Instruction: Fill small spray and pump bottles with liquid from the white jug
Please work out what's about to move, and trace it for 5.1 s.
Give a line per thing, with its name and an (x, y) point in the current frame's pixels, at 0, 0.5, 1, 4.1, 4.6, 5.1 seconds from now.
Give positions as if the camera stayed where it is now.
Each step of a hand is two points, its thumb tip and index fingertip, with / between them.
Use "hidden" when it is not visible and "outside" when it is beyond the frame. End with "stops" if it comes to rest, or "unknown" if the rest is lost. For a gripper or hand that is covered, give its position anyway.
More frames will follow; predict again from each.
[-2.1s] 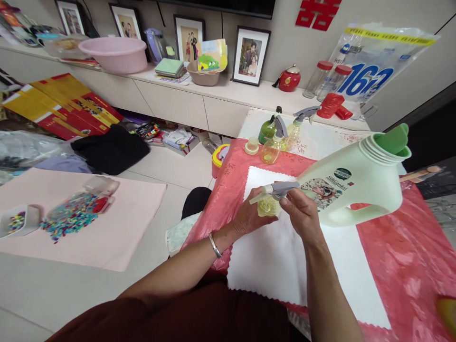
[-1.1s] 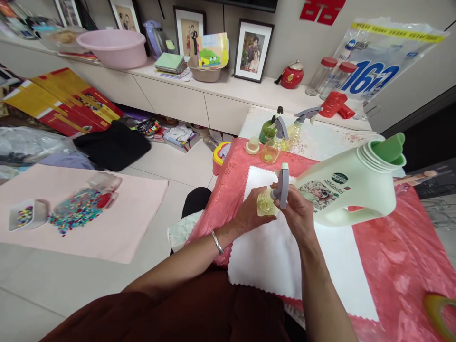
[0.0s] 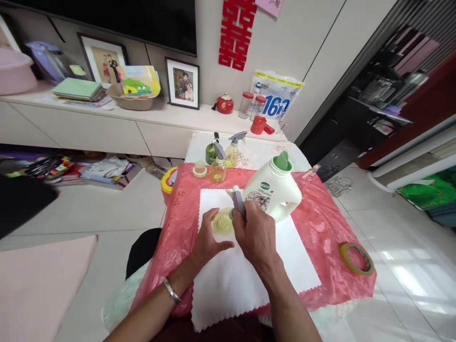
clear yellow spray bottle with grey trigger: (225, 220) (315, 253) (317, 205) (297, 208) stops
clear yellow spray bottle: (218, 171) (218, 171) (218, 171) (217, 222) (223, 226) (221, 228)
grey trigger spray head: (219, 151) (219, 151) (219, 151) (221, 208) (226, 211) (224, 216)
left hand: (233, 244)/(216, 209) (235, 244)/(228, 218) (227, 234)/(230, 223) (227, 222)/(221, 214) (237, 234)/(227, 215) (237, 233)/(232, 228)
right hand: (241, 210)/(245, 219) (346, 229)/(343, 239) (338, 195)/(335, 194) (252, 249)/(251, 242) (227, 228)/(236, 207) (223, 224)/(239, 199)

